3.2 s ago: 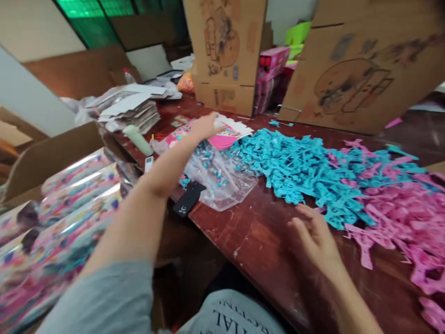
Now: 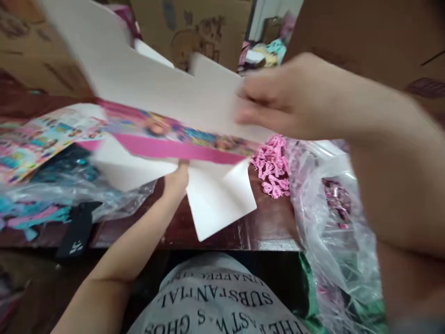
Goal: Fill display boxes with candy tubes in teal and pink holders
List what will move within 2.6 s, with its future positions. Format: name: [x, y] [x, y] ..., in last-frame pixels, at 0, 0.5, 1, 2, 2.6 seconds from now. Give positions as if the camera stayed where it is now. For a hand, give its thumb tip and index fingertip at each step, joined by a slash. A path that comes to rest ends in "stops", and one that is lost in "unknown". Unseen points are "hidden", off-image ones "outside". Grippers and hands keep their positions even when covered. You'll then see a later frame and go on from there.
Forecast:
printed cardboard display box: [174, 135] [228, 206] [227, 193] [219, 203] [217, 203]
left hand: [191, 155]/[185, 150] [174, 201]/[178, 173] [183, 190]/[194, 172] [171, 234]/[174, 242] [205, 216]/[200, 213]
right hand: [230, 109]/[257, 115] [237, 210]/[245, 210] [284, 180]/[278, 152] [235, 191]/[234, 193] [216, 192]/[230, 183]

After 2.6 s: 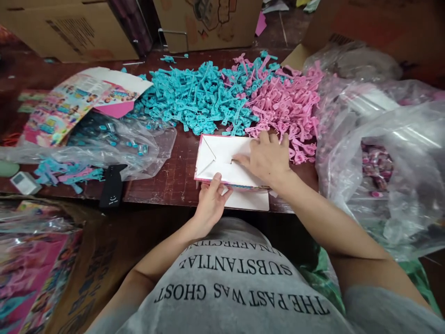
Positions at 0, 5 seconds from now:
printed cardboard display box: [233, 164] [239, 140]
left hand: [221, 174]/[216, 174] [223, 137]/[212, 121]
right hand: [233, 153]/[248, 145] outside

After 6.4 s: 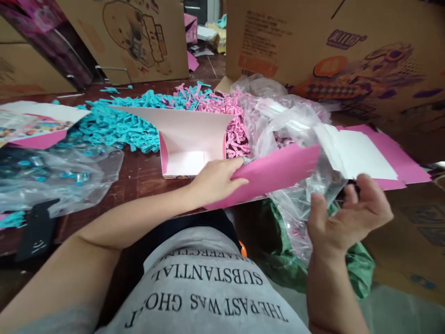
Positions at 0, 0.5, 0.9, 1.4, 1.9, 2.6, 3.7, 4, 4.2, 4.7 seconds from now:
pink cardboard insert: [268, 174] [172, 161] [104, 201] [144, 186] [148, 183] [156, 188] [142, 189] [142, 190] [139, 188] [135, 172]
right hand: [304, 191]/[346, 175] [197, 178]/[190, 167] [115, 192]/[116, 152] [139, 161]/[149, 161] [144, 157]/[147, 155] [154, 158]/[157, 160] [123, 175]/[143, 172] [127, 172]/[142, 175] [120, 172]/[141, 178] [161, 155]/[171, 155]

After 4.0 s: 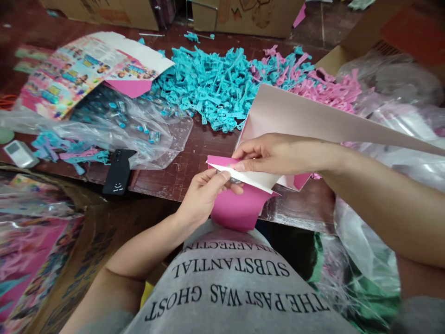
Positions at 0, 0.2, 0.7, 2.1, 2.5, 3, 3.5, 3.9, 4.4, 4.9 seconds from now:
printed cardboard display box: [296, 125] [296, 125] [296, 125] [296, 125] [296, 125] [296, 125] [296, 125] [296, 125] [298, 163] [292, 149]
pink cardboard insert: [240, 195] [238, 192] [233, 167] [250, 176] [255, 239] [310, 163] [304, 157] [287, 162] [279, 182] [279, 169]
left hand: [231, 170]/[234, 179] [231, 169]/[235, 178] [165, 186]/[159, 173] [221, 147]/[207, 145] [205, 224]/[196, 212] [210, 162]/[216, 152] [271, 150]/[254, 124] [264, 159]/[246, 127] [250, 172]/[239, 162] [240, 167]/[234, 155]
right hand: [233, 170]/[236, 172] [229, 169]/[238, 178] [286, 167]/[282, 162] [294, 185]/[282, 150] [288, 196]/[271, 191] [343, 198]/[367, 180] [326, 187]/[332, 173] [323, 182]/[322, 172] [325, 180]/[318, 179] [321, 178]/[322, 184]

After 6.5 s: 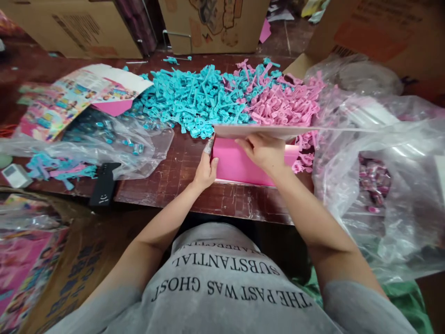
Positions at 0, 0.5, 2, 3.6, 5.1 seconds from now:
printed cardboard display box: [256, 144] [260, 136] [262, 140] [256, 115] [247, 122]
pink cardboard insert: [247, 163] [248, 168] [255, 168] [249, 150] [244, 152]
left hand: [216, 160]/[211, 140] [222, 156]/[223, 139] [247, 151]/[237, 147] [242, 156]/[243, 146] [161, 151]/[161, 148]
right hand: [238, 140]/[247, 144] [241, 139]/[248, 148] [270, 148]/[269, 148] [251, 141]/[257, 138] [186, 161]/[182, 160]

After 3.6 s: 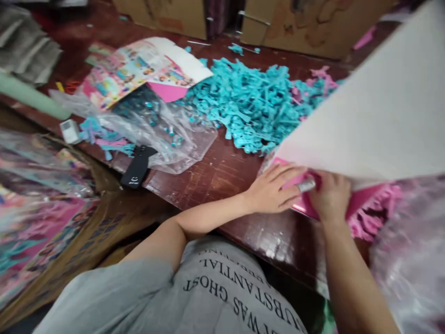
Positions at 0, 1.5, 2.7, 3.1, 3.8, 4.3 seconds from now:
printed cardboard display box: [341, 153] [321, 157] stops
pink cardboard insert: [306, 188] [297, 187] stops
teal plastic holder: hidden [203, 145] [231, 192] [228, 197] [211, 191] [220, 191]
clear candy tube with teal cap: hidden [225, 166] [241, 193] [234, 199] [218, 183] [230, 184]
clear candy tube with teal cap: hidden hidden [235, 183] [235, 183] [233, 192] [231, 198]
left hand: [292, 191]/[297, 178] [200, 150]/[202, 148] [229, 195]/[233, 196] [227, 199]/[230, 202] [214, 197]/[212, 193] [228, 201]/[224, 198]
right hand: [309, 175]/[314, 170] [224, 170]/[219, 167] [240, 197]/[236, 187] [237, 204]/[231, 197] [238, 187]/[230, 180] [240, 203]/[232, 196]

